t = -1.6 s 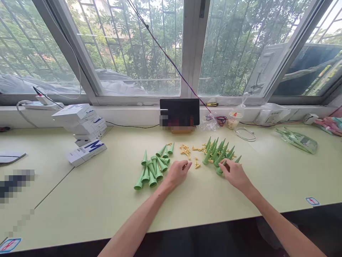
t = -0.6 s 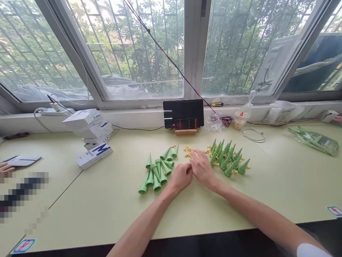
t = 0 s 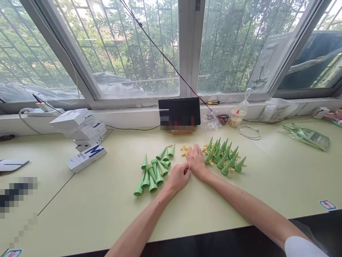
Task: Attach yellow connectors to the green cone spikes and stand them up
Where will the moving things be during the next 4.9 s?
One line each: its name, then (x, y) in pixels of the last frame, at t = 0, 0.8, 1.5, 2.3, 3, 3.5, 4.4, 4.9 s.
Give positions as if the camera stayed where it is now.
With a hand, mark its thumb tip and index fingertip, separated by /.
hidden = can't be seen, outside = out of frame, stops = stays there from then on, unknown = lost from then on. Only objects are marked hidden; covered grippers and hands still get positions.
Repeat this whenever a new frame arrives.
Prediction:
green cone spike: (172, 152) (172, 152) (172, 152) (172, 152) (168, 155) (172, 159) (173, 157) (180, 154)
pile of yellow connectors: (185, 151) (186, 151) (185, 154) (177, 162) (182, 167) stops
left hand: (189, 169)/(187, 175) (190, 170)/(188, 176) (192, 173)/(191, 180) (193, 174)/(190, 181) (194, 177)/(194, 182) (195, 178)/(195, 183) (195, 178)/(196, 183) (186, 162)/(187, 159)
right hand: (188, 155)/(190, 147) (187, 156)/(191, 148) (183, 159)/(183, 148) (176, 158)/(172, 155) (168, 148)/(166, 151) (181, 155)/(174, 155) (182, 156)/(179, 158) (189, 149)/(186, 151)

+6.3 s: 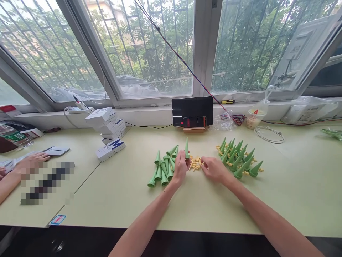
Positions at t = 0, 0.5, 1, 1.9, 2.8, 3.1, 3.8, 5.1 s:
green cone spike: (186, 150) (186, 150) (186, 150) (197, 156) (192, 158) (192, 159) (190, 159) (191, 156)
small yellow connector: hidden (199, 167) (199, 161) (199, 159) (198, 158) (198, 159) (198, 159) (194, 162)
left hand: (185, 150)/(190, 153) (183, 150)/(188, 153) (183, 149)/(189, 153) (199, 155)/(198, 163) (193, 153)/(193, 159) (193, 152)/(195, 159) (192, 151)/(193, 158) (191, 152)/(191, 159)
right hand: (202, 165)/(202, 166) (202, 167)/(201, 168) (201, 162)/(200, 163) (199, 159)/(199, 158) (199, 158)/(200, 159) (199, 159)/(199, 160) (199, 159)/(199, 161) (195, 163)/(196, 167)

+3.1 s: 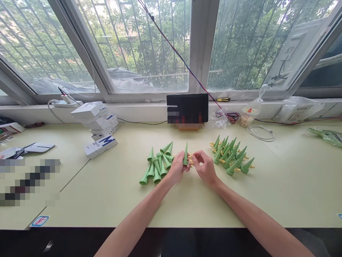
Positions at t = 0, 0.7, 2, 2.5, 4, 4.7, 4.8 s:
left hand: (187, 149)/(189, 156) (185, 149)/(187, 156) (185, 150)/(185, 157) (185, 150)/(185, 158) (192, 156)/(192, 151) stops
right hand: (193, 157)/(193, 158) (192, 157)/(192, 158) (188, 161)/(190, 165) (189, 160)/(191, 165) (196, 152)/(201, 162) stops

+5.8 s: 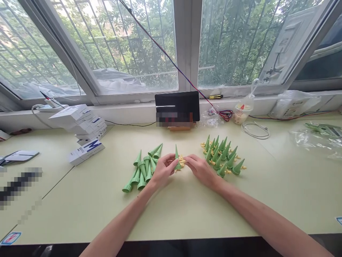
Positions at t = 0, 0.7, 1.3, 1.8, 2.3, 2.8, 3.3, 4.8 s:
green cone spike: (177, 159) (181, 159) (183, 160) stops
left hand: (180, 160)/(181, 159) (181, 163)/(183, 156) (181, 163)/(186, 157) (179, 158)/(179, 154) (182, 163)/(181, 158) (182, 165)/(182, 158) (183, 165)/(182, 158) (185, 167)/(184, 155)
right hand: (186, 164)/(181, 162) (188, 163)/(186, 166) (189, 161)/(190, 167) (189, 160)/(189, 165) (189, 161)/(189, 168) (189, 161)/(191, 170) (190, 161)/(195, 170) (186, 165)/(192, 173)

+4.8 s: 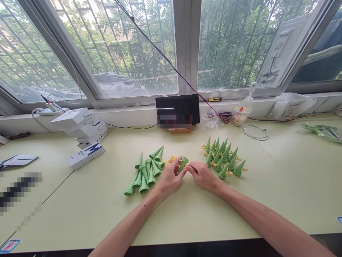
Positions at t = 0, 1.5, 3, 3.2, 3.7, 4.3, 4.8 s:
left hand: (187, 169)/(185, 157) (185, 170)/(184, 158) (187, 166)/(183, 157) (187, 167)/(184, 157) (188, 170)/(186, 159) (189, 174)/(188, 160) (189, 176)/(190, 161)
right hand: (188, 166)/(194, 175) (187, 168)/(186, 170) (188, 165)/(186, 164) (188, 165)/(186, 164) (189, 165)/(189, 166) (191, 163)/(196, 171) (192, 163)/(198, 171)

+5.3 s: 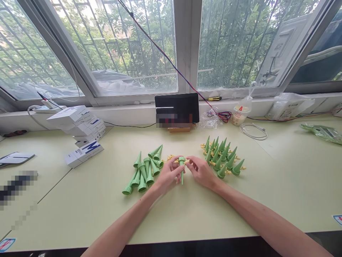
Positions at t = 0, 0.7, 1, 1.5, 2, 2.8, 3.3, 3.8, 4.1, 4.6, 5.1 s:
right hand: (187, 164)/(185, 161) (189, 163)/(191, 170) (189, 163)/(195, 171) (189, 164)/(192, 172) (188, 164)/(190, 172) (187, 167)/(186, 165) (188, 165)/(189, 170) (189, 163)/(193, 171) (188, 163)/(190, 170) (187, 165)/(183, 160) (188, 167)/(183, 165)

